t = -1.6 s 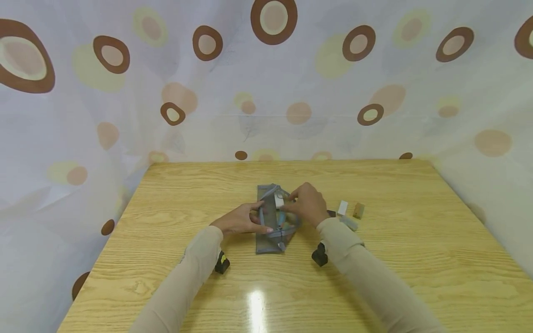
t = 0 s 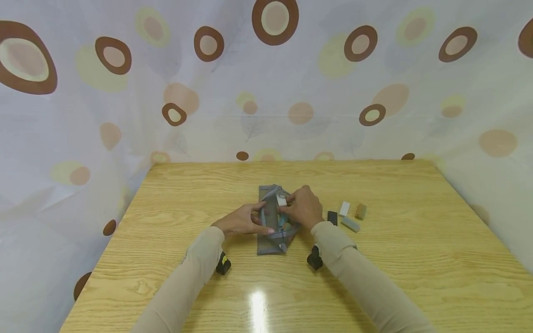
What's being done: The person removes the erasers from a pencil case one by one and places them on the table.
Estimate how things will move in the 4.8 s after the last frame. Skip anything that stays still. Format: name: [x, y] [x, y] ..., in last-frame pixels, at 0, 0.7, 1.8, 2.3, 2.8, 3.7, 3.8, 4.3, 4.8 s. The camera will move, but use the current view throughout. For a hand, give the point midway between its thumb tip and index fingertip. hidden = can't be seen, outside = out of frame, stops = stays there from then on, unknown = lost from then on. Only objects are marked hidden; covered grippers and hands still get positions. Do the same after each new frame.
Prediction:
long white eraser: [281, 201] [283, 200] [291, 201] [307, 194] [322, 192] [327, 199] stops
right hand: [289, 204] [292, 205] [301, 203] [317, 197] [331, 196] [336, 204] stops

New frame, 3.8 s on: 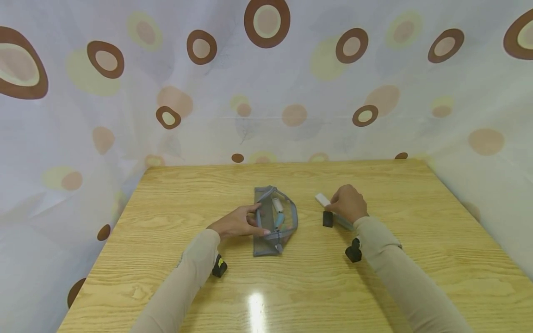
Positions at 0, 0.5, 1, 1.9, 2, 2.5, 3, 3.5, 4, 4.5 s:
right hand: [331, 205] [330, 206] [330, 206] [300, 206] [295, 208] [289, 215] stops

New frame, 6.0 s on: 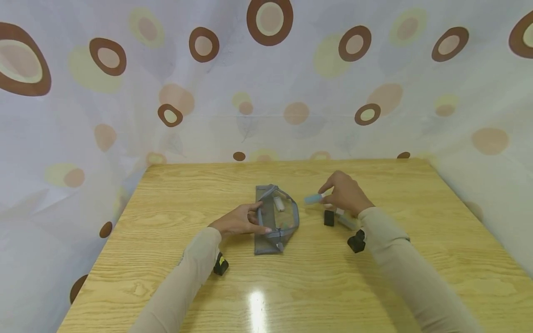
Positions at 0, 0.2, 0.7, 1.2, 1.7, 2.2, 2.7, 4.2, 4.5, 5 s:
light blue eraser: [313, 199] [324, 194] [340, 191] [345, 195] stops
right hand: [324, 197] [333, 193] [349, 191] [354, 195] [354, 197] [354, 197] [350, 190] [291, 203] [287, 207] [286, 208]

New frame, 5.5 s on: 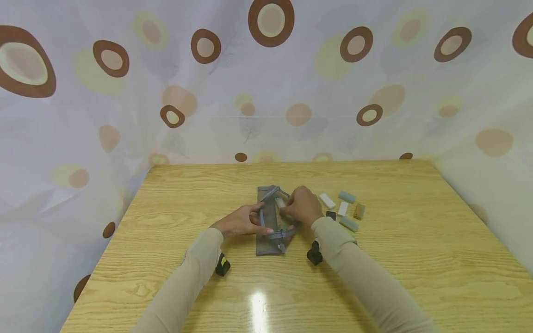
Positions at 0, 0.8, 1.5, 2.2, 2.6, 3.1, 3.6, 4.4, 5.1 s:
off-white rounded eraser: [281, 203] [291, 202] [321, 187] [354, 188] [364, 195] [368, 200] stops
right hand: [289, 208] [301, 204] [331, 191] [361, 192] [371, 199] [373, 205] [373, 208] [373, 207] [344, 185]

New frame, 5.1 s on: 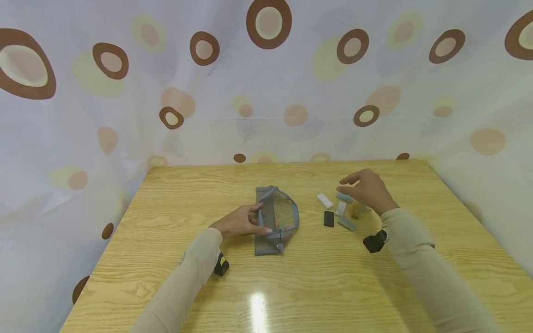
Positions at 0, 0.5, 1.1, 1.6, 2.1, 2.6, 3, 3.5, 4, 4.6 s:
right hand: [341, 185] [310, 192] [290, 218] [293, 225] stops

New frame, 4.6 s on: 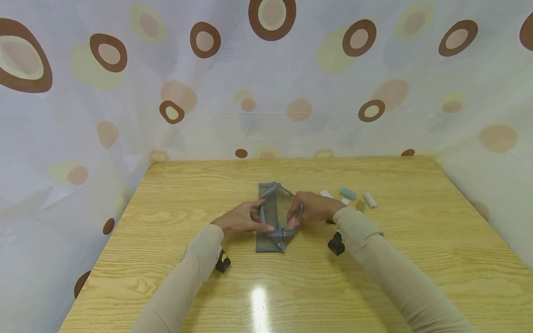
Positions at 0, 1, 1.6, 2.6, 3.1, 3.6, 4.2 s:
pink eraser: [293, 223] [308, 205] [331, 208] [346, 228] [349, 232] stops
right hand: [295, 221] [313, 200] [336, 204] [354, 225] [357, 232] [359, 235] [360, 236]

